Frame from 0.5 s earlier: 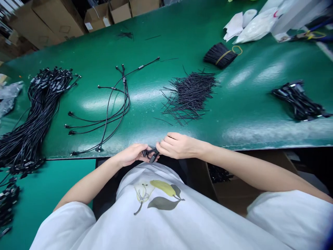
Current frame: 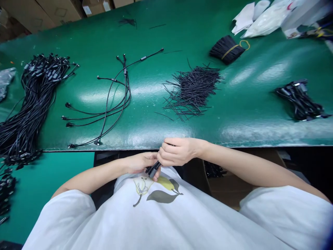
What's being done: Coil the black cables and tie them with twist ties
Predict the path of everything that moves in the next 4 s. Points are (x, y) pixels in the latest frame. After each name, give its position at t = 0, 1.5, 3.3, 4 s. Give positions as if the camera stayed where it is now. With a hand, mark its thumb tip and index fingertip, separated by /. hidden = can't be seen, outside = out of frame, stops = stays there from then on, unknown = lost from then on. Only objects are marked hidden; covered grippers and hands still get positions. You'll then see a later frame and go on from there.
black cable with connectors: (153, 169) (145, 127) (112, 157) (95, 145)
left hand: (160, 156)/(159, 166) (148, 133)/(149, 139) (143, 141)/(144, 133) (132, 122)/(143, 135)
right hand: (161, 159)/(161, 154) (199, 82)/(197, 83) (147, 132)/(146, 133) (140, 128)/(140, 132)

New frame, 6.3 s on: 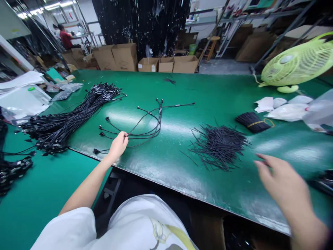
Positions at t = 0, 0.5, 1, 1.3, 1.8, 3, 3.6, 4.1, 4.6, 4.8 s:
black cable with connectors: (143, 117) (146, 121) (158, 115) (166, 152) (143, 137) (160, 163) (162, 181) (169, 184) (174, 172) (174, 177)
left hand: (127, 139)/(129, 137) (123, 138)/(126, 137) (128, 129)/(127, 133) (157, 159)/(159, 162) (130, 137)/(135, 133) (155, 157)/(157, 173) (169, 177)/(170, 193) (180, 182)/(177, 193) (176, 181)/(167, 189) (180, 189)/(172, 198)
right hand: (240, 158)/(236, 148) (172, 101)/(176, 107) (199, 139)/(199, 137) (173, 153)/(179, 152) (184, 169)/(183, 170) (173, 153)/(166, 158) (185, 149)/(170, 158) (193, 151)/(178, 163) (185, 186)/(177, 177) (181, 194)/(177, 184)

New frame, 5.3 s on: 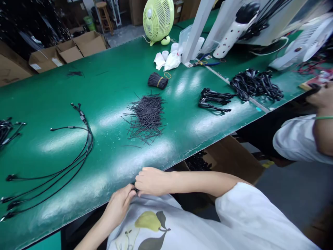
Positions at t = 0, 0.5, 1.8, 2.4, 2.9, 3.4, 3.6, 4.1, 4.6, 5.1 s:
black cable with connectors: (135, 187) (124, 173) (121, 189) (106, 185) (110, 180) (127, 164) (159, 134) hidden hidden hidden
black cable with connectors: (76, 172) (76, 172) (76, 172) (76, 172) (76, 172) (76, 172) (76, 172) (76, 172) (76, 172) (70, 161)
left hand: (135, 190)/(134, 198) (123, 176)/(127, 183) (122, 193)/(121, 197) (93, 188)/(115, 186) (107, 195)/(108, 182) (138, 184)/(130, 162) (138, 190)/(142, 175) (84, 187)/(86, 175) (63, 180)/(60, 170) (49, 188)/(54, 179)
right hand: (137, 190)/(141, 185) (168, 114)/(168, 116) (121, 200)/(126, 197) (110, 176)/(118, 181) (112, 178)/(119, 182) (127, 171)/(127, 167) (164, 138)/(163, 135) unknown

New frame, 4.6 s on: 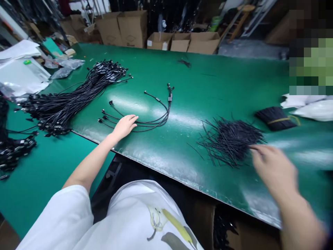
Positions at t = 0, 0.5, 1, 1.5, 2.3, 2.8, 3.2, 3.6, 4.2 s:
black cable with connectors: (152, 128) (154, 120) (162, 135) (163, 138) (181, 153) (182, 161) (184, 162) (185, 158) (187, 169)
left hand: (136, 126)/(138, 119) (136, 124)/(138, 122) (139, 123)/(143, 124) (139, 128)/(145, 131) (176, 151)/(173, 161) (177, 169)/(167, 177) (176, 165)/(169, 171) (179, 156)/(171, 164) (184, 155)/(187, 172)
right hand: (251, 148)/(243, 147) (173, 109)/(171, 110) (189, 152)/(194, 156) (218, 143)/(212, 139) (185, 143)/(181, 150) (195, 150)/(179, 154) (202, 148)/(182, 150) (203, 139)/(189, 144) (195, 134)/(193, 139)

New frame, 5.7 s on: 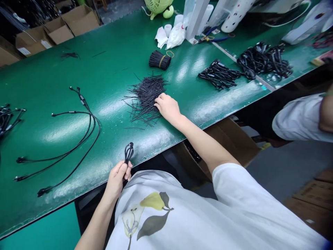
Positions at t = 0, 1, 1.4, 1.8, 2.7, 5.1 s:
black cable with connectors: (128, 157) (124, 148) (121, 149) (126, 162) (117, 154) hidden
black cable with connectors: (93, 146) (93, 146) (93, 146) (93, 146) (93, 146) (99, 143)
left hand: (126, 164)/(130, 166) (124, 154)/(128, 145) (121, 156)/(126, 149) (127, 167)/(128, 171) (100, 160)/(117, 151) (83, 169)/(86, 161)
right hand: (157, 103)/(157, 103) (129, 151)/(129, 152) (126, 162)/(126, 161) (128, 172)/(126, 168) (114, 154)/(120, 159) unknown

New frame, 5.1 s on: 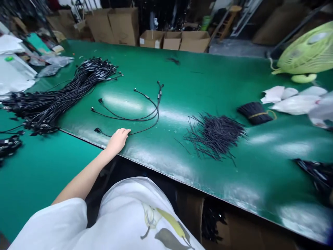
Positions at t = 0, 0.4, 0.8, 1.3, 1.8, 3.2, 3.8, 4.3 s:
black cable with connectors: (148, 128) (164, 134) (153, 111) (157, 151) (137, 132) (160, 152) (159, 155) (165, 163)
left hand: (127, 135)/(131, 131) (147, 145)/(154, 143) (106, 131)/(110, 136) (148, 160)/(154, 164) (122, 130)/(128, 132) (151, 144)/(152, 157) (151, 155)/(148, 164) (158, 172)/(155, 174)

